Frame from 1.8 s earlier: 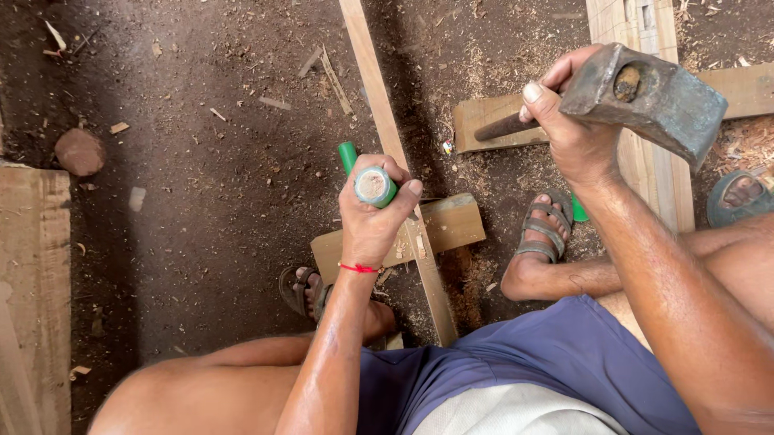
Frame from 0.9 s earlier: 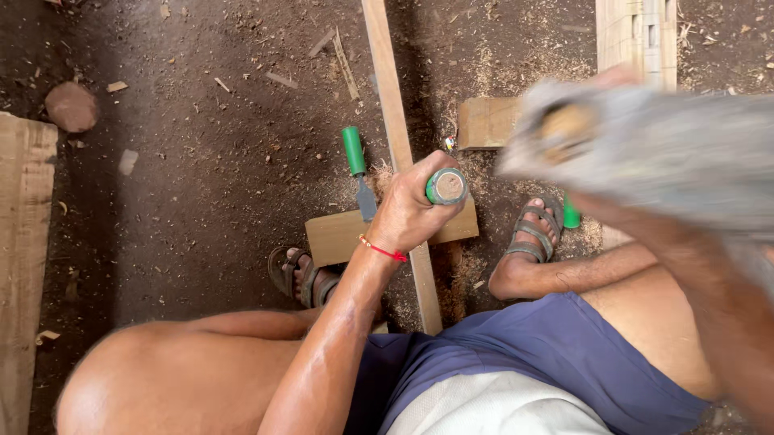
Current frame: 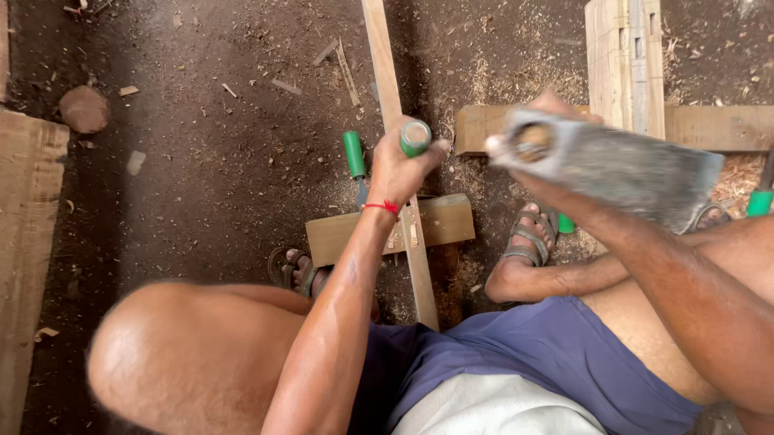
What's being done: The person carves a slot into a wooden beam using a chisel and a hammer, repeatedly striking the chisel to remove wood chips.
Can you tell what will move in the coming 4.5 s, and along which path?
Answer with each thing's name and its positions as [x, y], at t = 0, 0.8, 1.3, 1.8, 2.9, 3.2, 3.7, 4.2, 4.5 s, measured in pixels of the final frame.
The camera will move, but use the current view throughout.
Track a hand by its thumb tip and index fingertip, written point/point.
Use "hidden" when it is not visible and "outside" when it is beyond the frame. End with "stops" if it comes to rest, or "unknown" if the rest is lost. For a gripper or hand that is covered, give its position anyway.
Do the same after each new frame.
green-handled narrow chisel: [414, 141] [369, 173] [397, 193] hidden [401, 143] [407, 186] [397, 177] stops
adze-style hammer with wooden handle: [593, 163] [612, 70] [588, 119] [506, 188] [595, 112] [613, 92] stops
left hand: [448, 154]/[431, 149] [404, 168]/[387, 168] [437, 190]/[417, 186] [394, 190]/[402, 183] [446, 140]/[429, 141] [442, 173]/[424, 174] [437, 177]/[421, 172] [436, 171]/[418, 167] [439, 180]/[422, 172]
right hand: [499, 153]/[519, 145] [547, 68]/[573, 65] [486, 98]/[513, 95] [439, 188]/[464, 168] [518, 110]/[537, 114] [539, 89]/[560, 88] [544, 83]/[564, 80] [540, 85]/[559, 79] [537, 86]/[557, 81]

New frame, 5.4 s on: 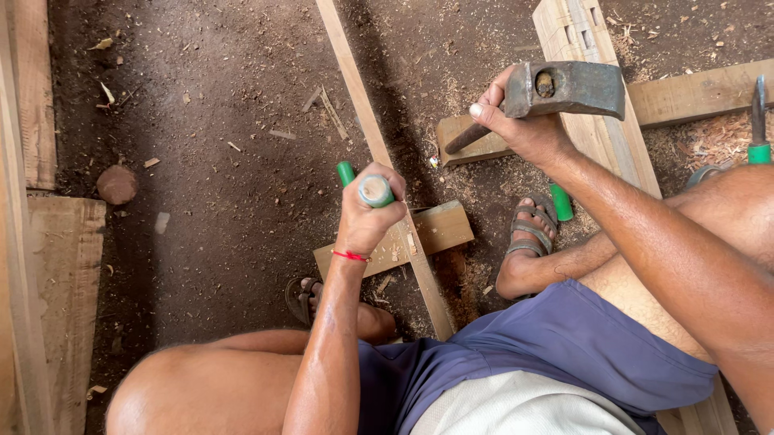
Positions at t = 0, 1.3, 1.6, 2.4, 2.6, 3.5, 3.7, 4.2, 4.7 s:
green-handled narrow chisel: [376, 192] [399, 185] [397, 189] [389, 202] [363, 191] [352, 201] [357, 200] [371, 191] [390, 205]
adze-style hammer with wooden handle: [544, 98] [495, 166] [499, 186] [507, 116] [526, 99] [494, 118] [487, 125] [474, 166] [502, 169]
left hand: [403, 205]/[395, 192] [435, 197]/[422, 173] [427, 200]/[417, 181] [413, 205]/[405, 195] [392, 192]/[382, 179] [382, 207]/[367, 194] [392, 205]/[379, 193] [415, 195]/[403, 181] [424, 205]/[414, 191]
right hand: [475, 109]/[492, 105] [444, 180]/[439, 167] [449, 188]/[442, 173] [456, 159]/[453, 135] [458, 151]/[461, 127] [444, 173]/[448, 147] [437, 176]/[443, 150] [425, 191]/[417, 185] [442, 192]/[447, 187]

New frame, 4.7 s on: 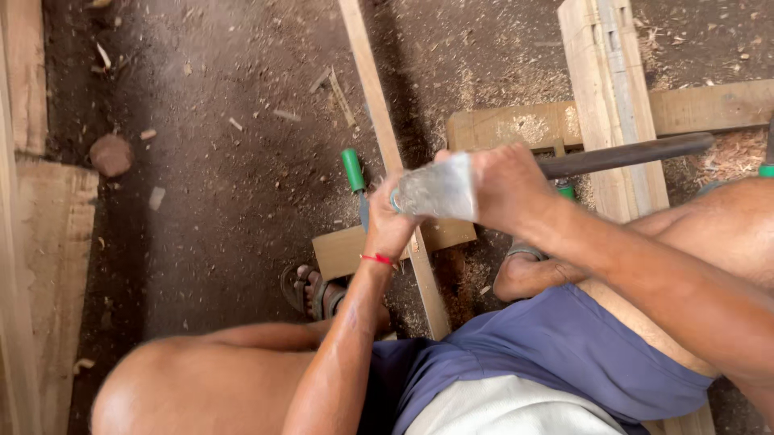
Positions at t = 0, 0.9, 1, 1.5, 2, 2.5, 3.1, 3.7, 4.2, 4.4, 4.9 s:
green-handled narrow chisel: [395, 199] [379, 132] [378, 134] [320, 130] [315, 236] [326, 223] [331, 214] [332, 208] stops
adze-style hammer with wooden handle: [520, 173] [573, 187] [570, 188] [530, 163] stops
left hand: [430, 201]/[421, 186] [390, 105]/[379, 95] [380, 101]/[375, 91] [318, 89]/[298, 90] [288, 205]/[278, 215] [320, 206]/[303, 213] [336, 216]/[319, 210] [355, 188]/[348, 172] [257, 91]/[258, 71] [132, 117]/[126, 93] [181, 206]/[175, 182]
right hand: [453, 191]/[459, 186] [508, 192]/[495, 182] [512, 194]/[493, 183] [447, 189]/[441, 172] [404, 215]/[400, 199] [408, 197]/[402, 203] [408, 185]/[403, 192] [409, 175]/[402, 158] [393, 199]/[400, 188] [404, 191]/[405, 195] [410, 187]/[408, 196]

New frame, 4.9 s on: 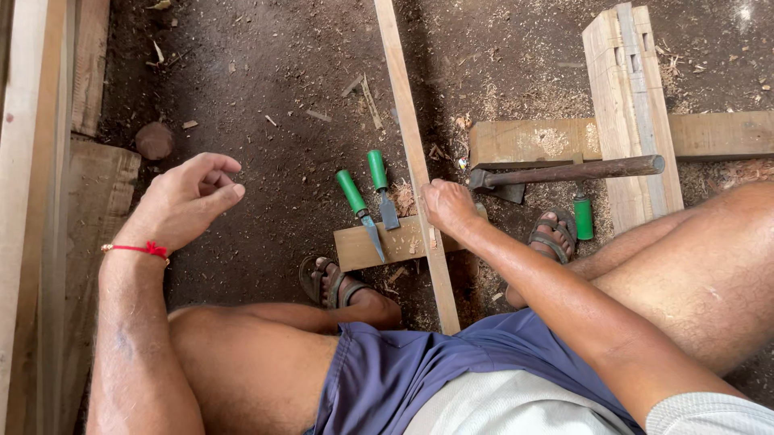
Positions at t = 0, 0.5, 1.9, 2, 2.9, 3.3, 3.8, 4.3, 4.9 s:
green-handled narrow chisel: [362, 213] [362, 213] [362, 213] [362, 213] [362, 213] [362, 213] [362, 213] [362, 213] [365, 197]
adze-style hammer with wooden handle: [556, 173] [556, 173] [556, 173] [556, 173] [556, 173] [556, 173] [535, 212] [512, 79] [640, 92]
long narrow wooden beam: [415, 161] [415, 161] [426, 148] [429, 143] [400, 130] [405, 141] [411, 148] stops
left hand: [239, 193]/[235, 172] [235, 194]/[234, 170] [388, 300]/[387, 300] [389, 301]/[387, 301] [394, 303]/[393, 303] [389, 301]/[387, 300] [325, 309]/[324, 306] [252, 164]/[248, 147] [365, 178]/[346, 166]
right hand: [439, 195]/[436, 203] [457, 157]/[456, 161] [438, 150]/[428, 164] [435, 147]/[438, 152] [414, 169]/[426, 157] [410, 171]/[428, 156] [499, 223]/[501, 219] [518, 105]/[516, 92] [593, 83]/[605, 82]

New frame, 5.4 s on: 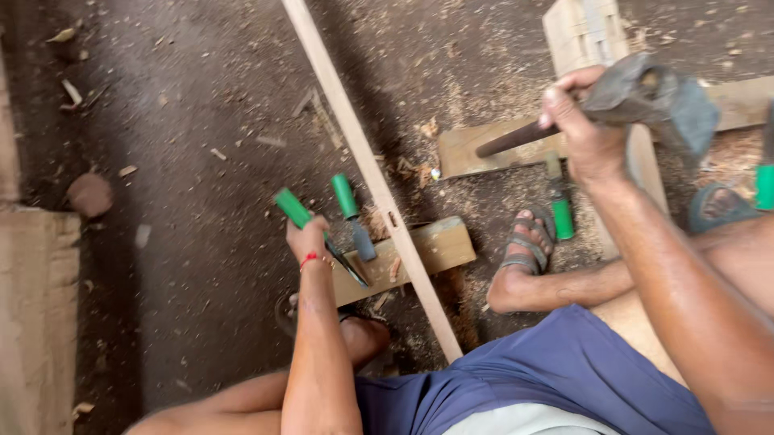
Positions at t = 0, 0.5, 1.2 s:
green-handled narrow chisel: [319, 234] [339, 215] [368, 189]
left hand: [322, 220]/[308, 211] [374, 236]/[363, 212] [393, 207]/[385, 174]
right hand: [551, 89]/[561, 84] [552, 98]/[566, 95] [544, 107]/[557, 104]

